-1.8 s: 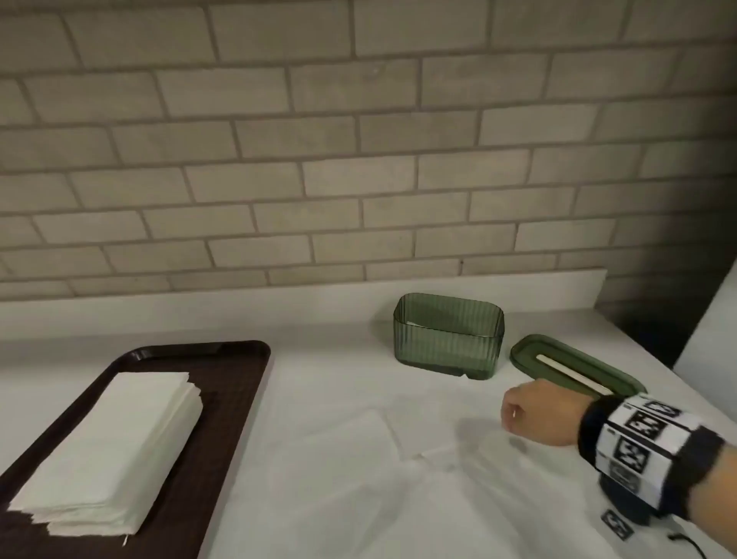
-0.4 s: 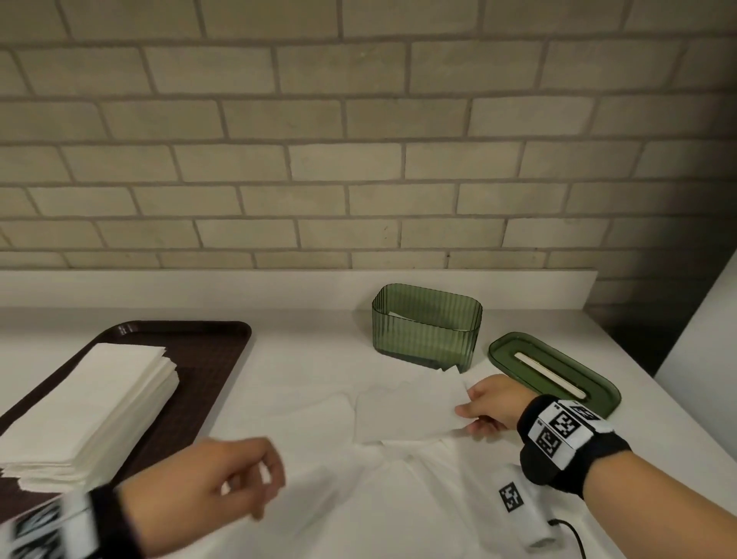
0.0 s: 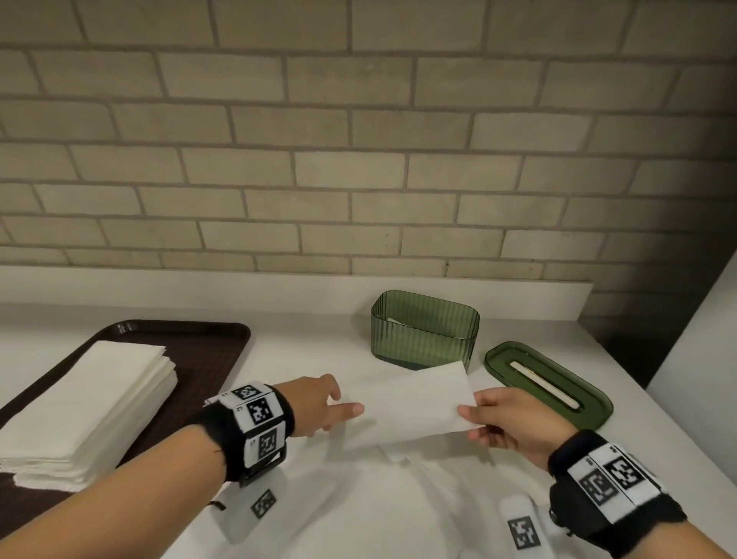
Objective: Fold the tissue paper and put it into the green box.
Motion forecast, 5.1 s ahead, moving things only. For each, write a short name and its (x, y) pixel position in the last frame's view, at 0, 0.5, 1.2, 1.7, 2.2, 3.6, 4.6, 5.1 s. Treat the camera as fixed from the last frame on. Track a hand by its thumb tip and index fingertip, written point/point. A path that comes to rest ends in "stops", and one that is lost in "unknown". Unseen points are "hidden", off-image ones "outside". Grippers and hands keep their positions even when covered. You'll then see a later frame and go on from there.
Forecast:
white tissue sheet: (405, 407) (398, 383) (425, 298) (422, 318) (407, 326) (407, 326) hidden hidden
white tissue sheet: hidden hidden (404, 422) (404, 422) (404, 422) (418, 412) (437, 268) (410, 304)
left hand: (364, 404)/(340, 400) (350, 370)/(341, 381) (395, 284)/(387, 298) (390, 314)/(376, 313) (368, 317)/(363, 317) (390, 410)/(369, 405) (400, 296)/(397, 293) (382, 295)/(372, 280)
right hand: (458, 415)/(455, 417) (449, 398)/(457, 418) (464, 304)/(468, 319) (459, 336)/(469, 335) (458, 321)/(458, 306) (449, 375)/(452, 377) (469, 256)/(467, 257) (457, 299)/(456, 289)

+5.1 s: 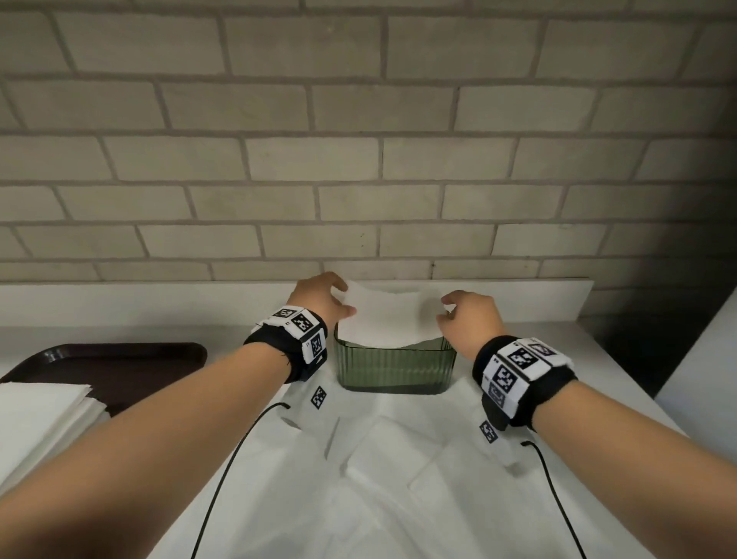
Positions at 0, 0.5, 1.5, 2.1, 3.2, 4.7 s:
white tissue sheet: (389, 317) (397, 339) (399, 351) (399, 351) (399, 351) hidden
white tissue sheet: (409, 473) (409, 473) (501, 524) (476, 511) (479, 505) (434, 341)
left hand: (356, 308)/(345, 291) (364, 326)/(352, 311) (473, 480)/(442, 461) (441, 459)/(427, 450) (429, 437)/(414, 437) (405, 348)/(399, 325)
right hand: (444, 311)/(443, 297) (450, 328)/(450, 338) outside/(595, 543) outside/(572, 530) (539, 545)/(516, 489) (463, 290)/(456, 296)

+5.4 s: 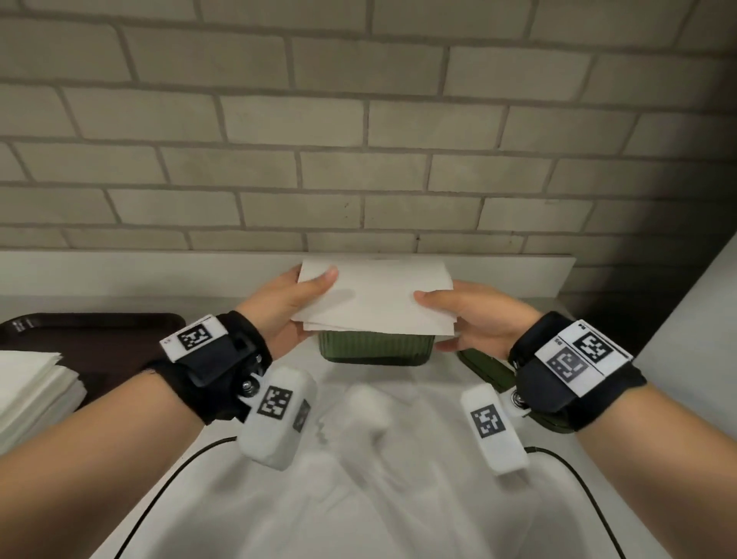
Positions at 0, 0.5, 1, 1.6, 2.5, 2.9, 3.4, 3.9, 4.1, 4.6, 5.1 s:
white tissue sheet: (375, 296) (378, 282) (382, 301) (384, 321) (384, 321) (384, 321) (384, 321) (384, 321) (384, 321) (384, 321) hidden
white tissue sheet: hidden (386, 425) (386, 425) (386, 425) (386, 425) (386, 425) (441, 476) (459, 484) (449, 471) (435, 413) (454, 342)
left hand: (352, 278)/(350, 270) (343, 278)/(317, 246) (341, 295)/(333, 295) (351, 281)/(345, 288) (419, 437)/(408, 418) (422, 424)/(411, 389) (407, 437)/(395, 431) (408, 415)/(396, 416) (400, 392)/(387, 399) (364, 348)/(356, 351) (403, 289)/(401, 306)
right hand: (413, 297)/(406, 298) (416, 282)/(427, 269) (421, 298)/(421, 295) (417, 290)/(433, 306) (538, 536)/(554, 510) (558, 535)/(569, 513) outside (519, 527)/(537, 512) (501, 506)/(520, 492) (485, 369)/(481, 383) (505, 298)/(489, 294)

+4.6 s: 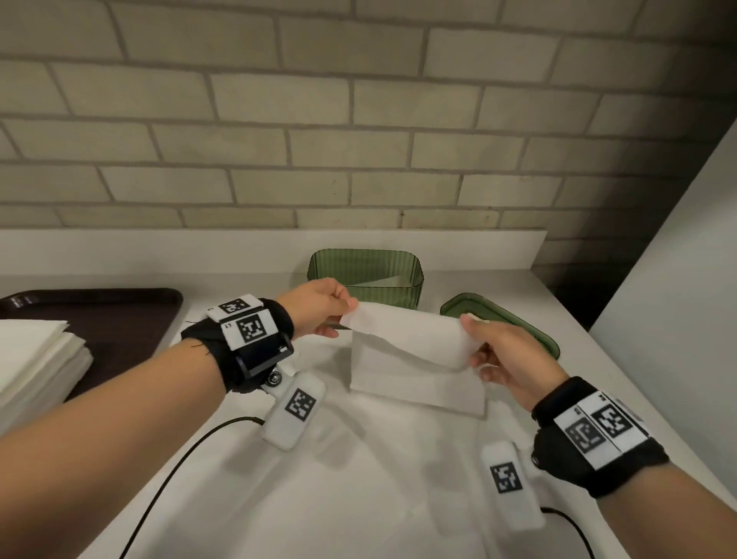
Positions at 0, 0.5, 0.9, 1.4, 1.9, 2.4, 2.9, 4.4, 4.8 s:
white tissue sheet: (417, 355) (432, 292) (384, 295) (362, 272) (373, 247) (366, 247) (364, 251) (367, 271) (366, 267)
left hand: (354, 306)/(348, 308) (388, 250)/(387, 268) (359, 274)/(351, 283) (339, 220)/(318, 234) (281, 249)/(333, 298) (314, 264)/(332, 249) (306, 268)/(322, 257) (334, 257)/(334, 235) (329, 241)/(334, 225)
right hand: (460, 320)/(458, 334) (476, 253)/(463, 252) (432, 257)/(427, 252) (402, 234)/(395, 256) (407, 219)/(403, 220) (400, 224)/(403, 227) (404, 221)/(405, 226) (408, 251)/(411, 248) (408, 247)/(407, 238)

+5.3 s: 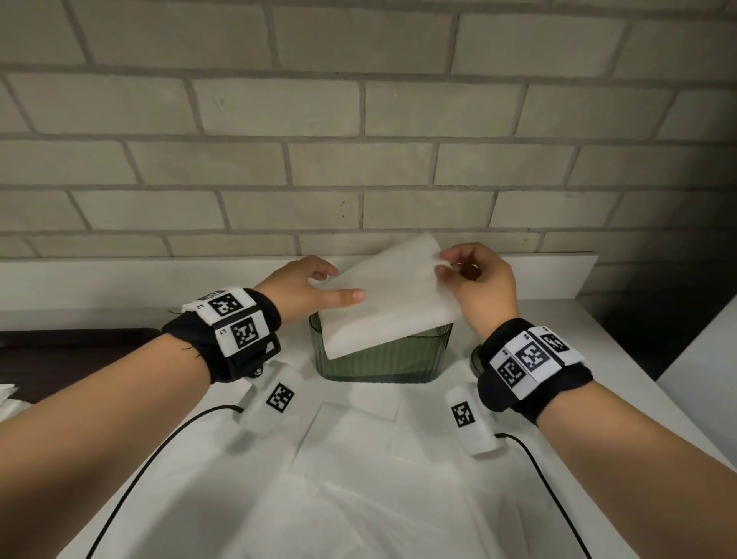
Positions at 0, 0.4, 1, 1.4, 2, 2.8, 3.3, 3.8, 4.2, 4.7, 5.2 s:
white tissue sheet: (386, 297) (382, 276) (379, 306) (378, 306) (384, 317) (380, 324) (380, 324) (380, 324) hidden hidden hidden
white tissue sheet: (366, 453) (366, 453) (366, 453) (366, 453) (366, 453) (366, 453) (371, 463) (342, 428) (349, 284) (379, 308) (389, 319)
white tissue sheet: hidden hidden hidden hidden hidden hidden hidden hidden (491, 494) (491, 494) (509, 468)
left hand: (361, 290)/(341, 269) (333, 268)/(325, 246) (346, 311)/(340, 287) (346, 312)/(340, 286) (374, 330)/(367, 295) (336, 339)/(342, 337) (334, 441)/(313, 440) (299, 371)/(293, 379) (280, 250)/(276, 253) (322, 303)/(317, 313) (330, 331)/(327, 324)
right hand: (440, 268)/(442, 258) (444, 265)/(444, 258) (431, 303)/(422, 293) (430, 297)/(422, 295) (407, 324)/(396, 294) (414, 344)/(405, 342) (452, 530)/(434, 495) (487, 479)/(486, 476) (489, 453)/(533, 433) (521, 493)/(542, 426) (530, 428)/(529, 419)

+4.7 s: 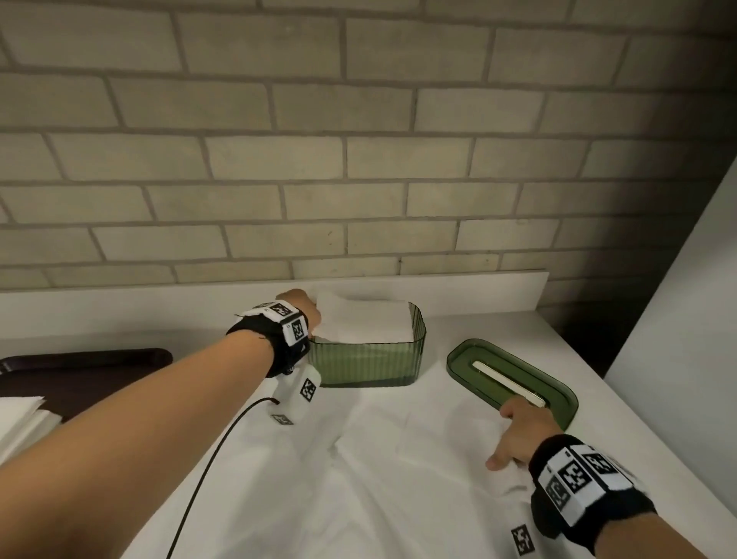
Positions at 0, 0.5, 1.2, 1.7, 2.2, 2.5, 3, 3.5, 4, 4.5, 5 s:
white tissue sheet: (461, 449) (468, 435) (365, 303) (350, 325) (353, 325) (347, 333) (336, 335) (362, 333) stops
white tissue sheet: hidden (388, 447) (388, 447) (388, 447) (388, 447) (388, 447) (389, 447) (368, 435) (384, 429) (369, 403) (373, 305)
left hand: (314, 318)/(310, 326) (321, 342)/(319, 337) (316, 373)/(284, 390) (363, 434)/(340, 439) (361, 443)/(339, 448) (359, 445)/(341, 453) (352, 430)/(335, 451) (324, 406)/(336, 408) (318, 391)/(324, 396) (296, 410)/(296, 412) (326, 294)/(310, 292)
right hand: (487, 470)/(505, 416) (491, 414)/(492, 408) (381, 281)/(385, 283) (366, 322)/(381, 307) (388, 336)/(374, 326) (389, 341)/(387, 335) (359, 350)/(344, 342) (362, 311)/(352, 297) (429, 452)/(419, 409) (418, 407)/(417, 419) (410, 289)/(431, 282)

